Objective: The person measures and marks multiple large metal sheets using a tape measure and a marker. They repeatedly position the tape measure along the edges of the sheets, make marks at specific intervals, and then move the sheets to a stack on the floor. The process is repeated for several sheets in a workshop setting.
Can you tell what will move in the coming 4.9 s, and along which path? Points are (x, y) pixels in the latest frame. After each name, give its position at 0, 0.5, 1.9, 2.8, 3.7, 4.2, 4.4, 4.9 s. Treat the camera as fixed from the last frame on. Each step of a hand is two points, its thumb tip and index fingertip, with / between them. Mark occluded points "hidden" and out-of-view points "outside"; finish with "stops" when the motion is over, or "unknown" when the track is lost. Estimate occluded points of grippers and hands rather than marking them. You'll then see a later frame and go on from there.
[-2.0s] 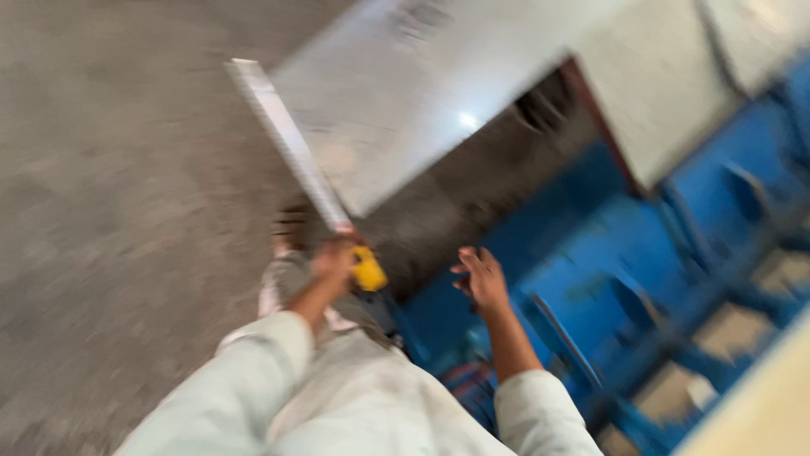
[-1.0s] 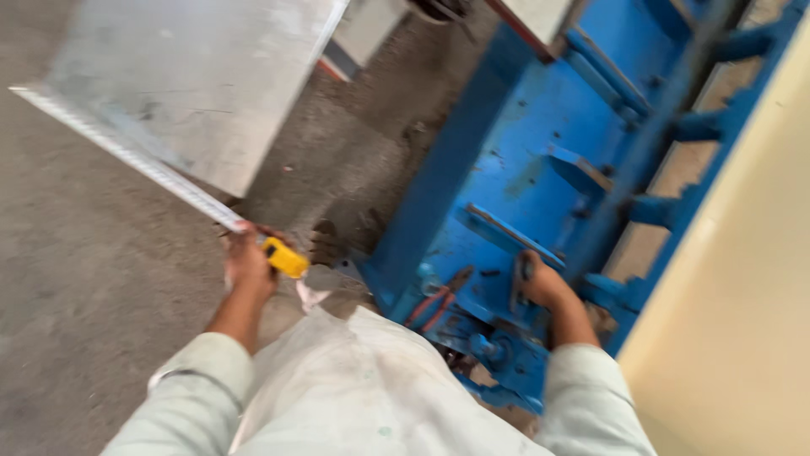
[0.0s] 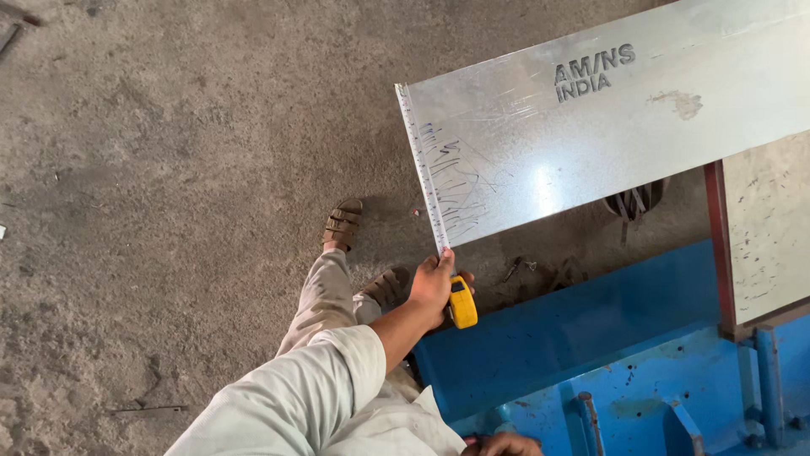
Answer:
black marker pen: (546, 398) (573, 352) (477, 227) (474, 221) (479, 218) (476, 218) stops
left hand: (447, 249)/(455, 259) (443, 239)/(448, 249) (442, 245)/(447, 246) stops
right hand: (499, 439)/(488, 448) (549, 346)/(537, 335) (458, 230)/(463, 220) (456, 226)/(467, 214) (461, 223)/(475, 211) (457, 224)/(471, 212) stops

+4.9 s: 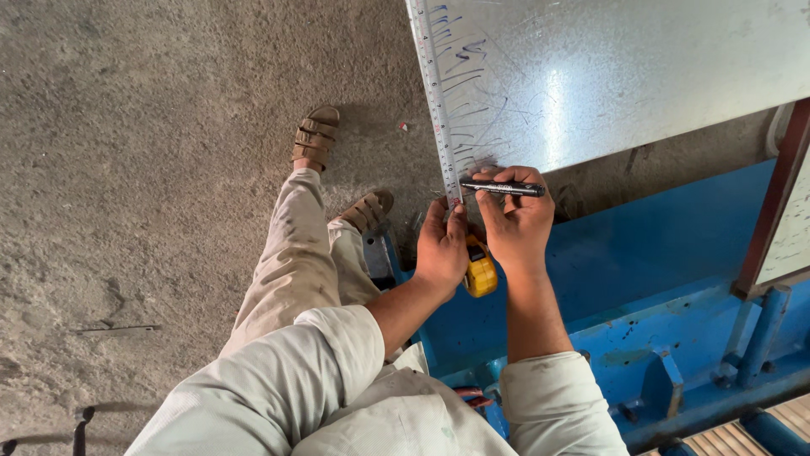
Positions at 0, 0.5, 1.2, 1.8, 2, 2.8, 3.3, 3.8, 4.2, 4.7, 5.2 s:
yellow tape measure: (478, 269) (477, 269) (462, 271) (449, 268) (448, 268) (443, 265) (433, 259) (418, 277) (440, 360) (505, 369) hidden
black marker pen: (504, 187) (526, 196) (508, 194) (572, 202) (537, 195) (523, 189) (606, 212) (634, 314) (588, 433) outside outside
left hand: (459, 210)/(465, 201) (460, 209)/(466, 205) (440, 212)/(449, 213) (427, 211)/(435, 215) (427, 209)/(436, 215) (421, 206)/(431, 212) (416, 201)/(425, 207) (444, 229)/(455, 218) (487, 374)/(482, 367) (512, 416)/(514, 407) (518, 435)/(521, 434)
right hand: (480, 192)/(498, 179) (503, 193)/(525, 185) (483, 193)/(501, 186) (546, 196)/(567, 187) (513, 199)/(533, 186) (499, 192)/(514, 179) (591, 189)/(607, 191) (621, 302)/(634, 303) (567, 433)/(582, 430) outside outside

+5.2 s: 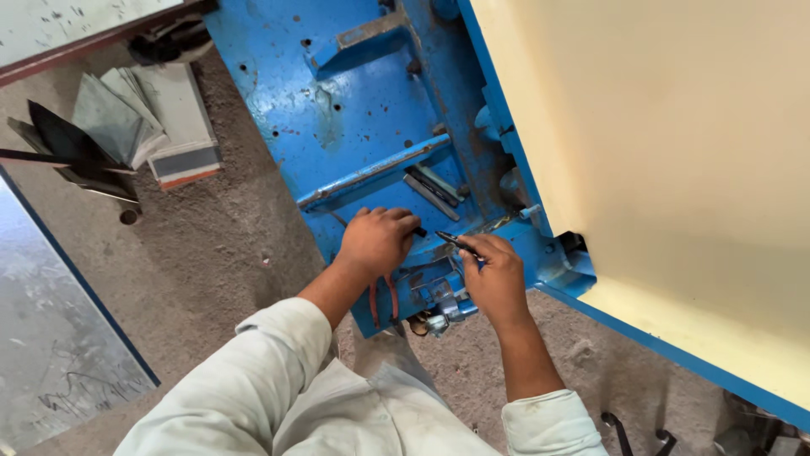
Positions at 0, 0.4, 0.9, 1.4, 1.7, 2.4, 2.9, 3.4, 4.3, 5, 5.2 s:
yellow tape measure: hidden hidden hidden hidden (388, 234) (371, 227) (314, 271) stops
black marker pen: (461, 246) (440, 239) (443, 234) (436, 220) (432, 204) (402, 192) hidden hidden hidden hidden hidden
long metal sheet with AM/NS stamp and pen marks: (57, 323) (57, 323) (57, 323) (57, 323) (57, 323) (57, 323) (57, 323) outside outside outside outside
left hand: (407, 236)/(416, 224) (412, 235)/(419, 224) (414, 235)/(421, 227) (418, 222)/(414, 206) (403, 194)/(396, 195) (380, 229)/(373, 209) (165, 343)/(177, 344) (128, 334)/(144, 322) (118, 333)/(125, 320) (74, 348)/(90, 342) (19, 366)/(26, 355)
right hand: (460, 252)/(461, 237) (451, 247)/(449, 233) (452, 239)/(449, 228) (457, 231)/(455, 219) (461, 219)/(457, 204) (441, 196)/(433, 179) (349, 182)/(353, 164) (166, 258)/(181, 232) (155, 263)/(156, 237) (106, 252)/(113, 229) (55, 253)/(72, 232)

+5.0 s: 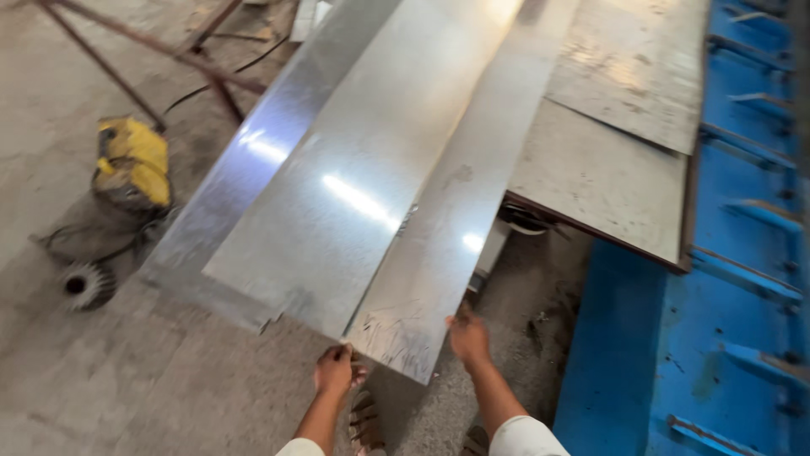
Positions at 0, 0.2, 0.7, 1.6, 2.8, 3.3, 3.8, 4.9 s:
long metal sheet with AM/NS stamp and pen marks: (468, 184) (381, 227) stops
long plain metal sheet: (373, 158) (373, 158) (411, 202) (450, 210) (470, 188) (470, 187) (485, 182) (481, 202)
left hand: (345, 345)/(349, 348) (323, 330)/(324, 324) (364, 339)/(366, 334) (409, 361)/(406, 368) (415, 373)/(410, 386) (412, 373)/(408, 385) (417, 372)/(412, 385) (427, 385)/(427, 396)
right hand: (453, 315)/(460, 302) (452, 298)/(456, 289) (426, 303)/(433, 294) (462, 333)/(475, 323) (464, 340)/(459, 332) (462, 339)/(458, 330) (472, 340)/(468, 328) (479, 352)/(474, 341)

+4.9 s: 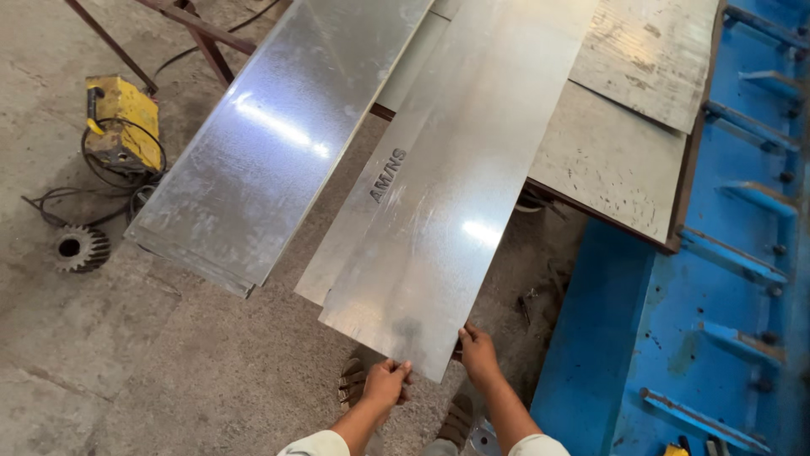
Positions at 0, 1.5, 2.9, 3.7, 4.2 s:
yellow tape measure: (675, 452) (666, 440) (519, 451) (475, 401) (480, 396)
long plain metal sheet: (462, 177) (352, 267) stops
left hand: (409, 362)/(409, 373) (445, 410)/(438, 417) (440, 373)/(434, 375) (314, 298)/(313, 300) (423, 360)/(431, 367)
right hand: (461, 329)/(457, 319) (642, 419)/(660, 422) (498, 406)/(496, 392) (463, 374)/(465, 374) (456, 372)/(460, 371)

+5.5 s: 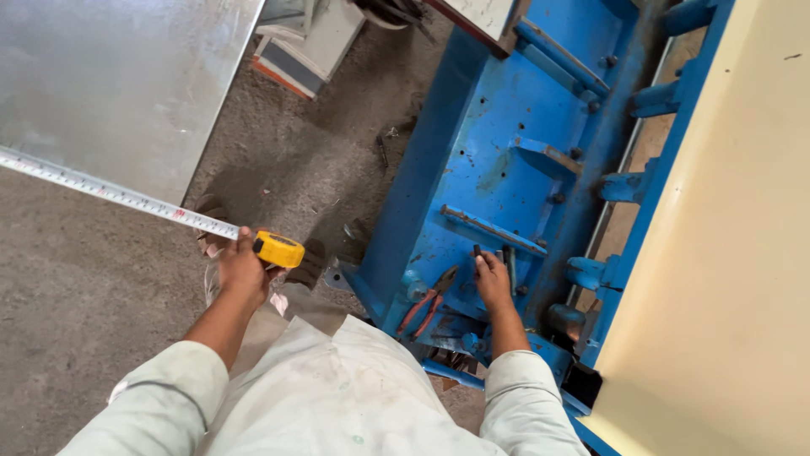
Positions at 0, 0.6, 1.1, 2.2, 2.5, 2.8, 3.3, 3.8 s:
yellow tape measure: (278, 250) (279, 250) (288, 243) (254, 248) (249, 248) stops
black marker pen: (478, 257) (450, 251) (415, 244) (37, 181) (45, 187) (38, 183) (35, 184) (21, 184)
left hand: (244, 230)/(261, 230) (242, 229)/(265, 232) (252, 223)/(273, 226) (215, 231)/(238, 235) (212, 230)/(234, 238) stops
right hand: (477, 256)/(471, 255) (476, 268)/(493, 248) (432, 237)/(420, 225) (116, 188)/(113, 177) (119, 191)/(118, 180) (111, 187)/(113, 177) (107, 186)/(112, 176) (96, 182)/(100, 173)

